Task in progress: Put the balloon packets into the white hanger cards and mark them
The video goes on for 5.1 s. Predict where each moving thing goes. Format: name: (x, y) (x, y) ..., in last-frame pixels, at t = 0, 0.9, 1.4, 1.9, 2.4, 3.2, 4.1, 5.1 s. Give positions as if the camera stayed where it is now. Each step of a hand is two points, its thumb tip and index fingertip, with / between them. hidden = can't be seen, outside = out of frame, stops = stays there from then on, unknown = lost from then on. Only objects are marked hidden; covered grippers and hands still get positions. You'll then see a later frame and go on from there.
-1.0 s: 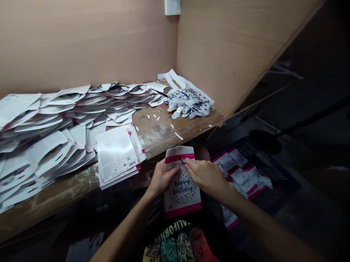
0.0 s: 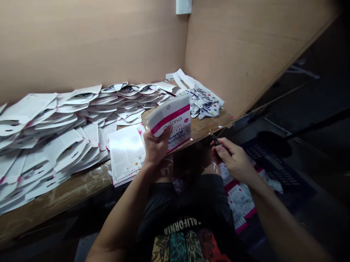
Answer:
stack of white and pink hanger cards: (172, 125) (188, 176) (188, 185) (192, 191) (189, 182) (180, 135) (169, 134) (165, 134)
small dark-handled snips: (215, 141) (194, 158) (205, 163) (213, 157) (222, 149) (208, 134) (186, 129) (187, 132)
left hand: (173, 128)/(170, 128) (188, 164)/(186, 160) (190, 171)/(186, 166) (191, 175)/(191, 166) (187, 167)/(186, 159) (183, 157)/(190, 141) (174, 131)/(173, 128) (171, 206)/(171, 205)
right hand: (215, 147)/(209, 146) (195, 162)/(195, 161) (201, 164)/(201, 170) (198, 164)/(200, 166) (213, 155)/(212, 157) (199, 143)/(202, 135) (183, 134)/(183, 130) (181, 134)/(183, 133)

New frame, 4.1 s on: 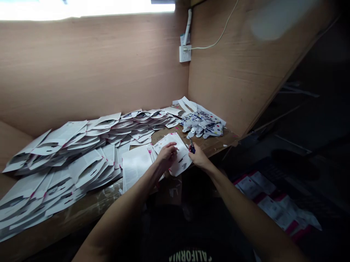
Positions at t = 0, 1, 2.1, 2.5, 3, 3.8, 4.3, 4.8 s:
stack of white and pink hanger cards: (136, 167) (136, 167) (139, 176) (129, 183) (156, 139) (207, 128) (207, 126) (211, 151)
small dark-handled snips: (192, 148) (193, 151) (156, 172) (150, 178) (163, 154) (227, 131) (221, 131) (221, 152)
left hand: (181, 150)/(180, 147) (180, 227)/(180, 228) (132, 181)/(129, 182) (126, 183)/(120, 181) (152, 163)/(151, 165) (202, 127)/(200, 119) (206, 126)/(203, 120) (211, 142)/(211, 139)
right hand: (189, 153)/(189, 149) (187, 153)/(189, 151) (153, 176)/(153, 170) (145, 182)/(142, 177) (143, 155)/(151, 145) (218, 129)/(215, 125) (216, 127)/(214, 124) unknown

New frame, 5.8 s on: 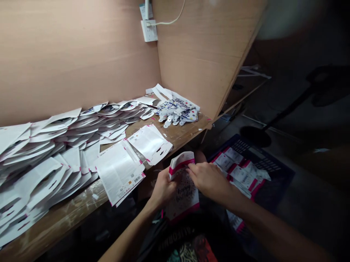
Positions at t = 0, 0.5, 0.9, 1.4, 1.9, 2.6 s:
stack of white and pink hanger cards: (182, 189) (183, 194) (182, 199) (184, 205) (185, 193) (195, 207)
small dark-handled snips: (193, 166) (192, 167) hidden hidden hidden (207, 177)
left hand: (181, 179)/(183, 179) (181, 179)/(180, 172) (179, 185)/(184, 178) (183, 188)/(191, 177) (173, 177)/(173, 166) (178, 183)/(172, 186)
right hand: (188, 170)/(192, 175) (189, 164)/(192, 175) (187, 167)/(190, 175) (190, 168)/(192, 173) (192, 171)/(193, 166) (201, 188)/(194, 175)

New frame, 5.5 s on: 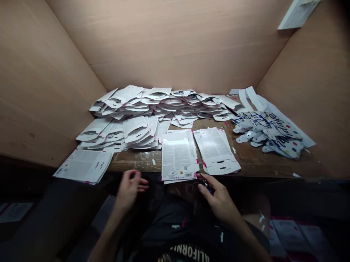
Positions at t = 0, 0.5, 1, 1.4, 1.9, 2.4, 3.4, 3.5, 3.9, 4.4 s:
stack of white and pink hanger cards: (179, 156) (175, 172) (141, 200) (125, 150) (130, 165) (154, 200) (156, 220) (157, 220) (150, 232) (82, 170)
small dark-handled snips: (206, 184) (202, 202) (172, 175) (185, 152) (167, 148) (169, 179) (172, 178) (173, 177) (177, 173) (199, 177)
left hand: (148, 169)/(145, 171) (168, 177)/(168, 174) (133, 158)/(147, 158) (119, 155)/(113, 150) (124, 158)/(123, 151) (150, 182)/(151, 171) (163, 197)/(166, 186) (156, 198)/(159, 184) (150, 205)/(149, 184) (78, 182)/(89, 170)
right hand: (199, 183)/(196, 175) (196, 204)/(189, 198) (165, 194)/(166, 187) (172, 153)/(173, 145) (159, 150)/(167, 144) (163, 181)/(166, 180) (174, 182)/(178, 188) (177, 180)/(181, 182) (164, 181)/(170, 177) (188, 183)/(190, 182)

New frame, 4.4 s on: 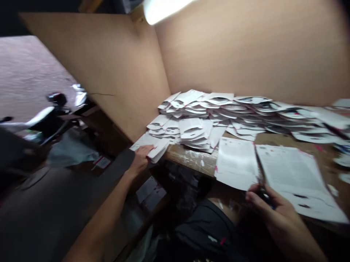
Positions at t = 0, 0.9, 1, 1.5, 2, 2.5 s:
stack of white and pink hanger cards: (237, 163) (243, 158) (244, 157) (267, 160) (239, 151) (236, 154)
small dark-handled snips: (264, 193) (253, 181) (258, 182) (288, 167) (258, 159) (286, 169)
left hand: (147, 154)/(152, 148) (229, 157)/(227, 152) (226, 155)/(224, 150) (219, 141)/(220, 136) (227, 149)/(222, 143) (229, 150)/(227, 149)
right hand: (247, 193)/(247, 194) (245, 179)/(243, 173) (253, 178)/(250, 174) (264, 165)/(257, 151) (246, 156)/(241, 150) (292, 154)/(285, 155)

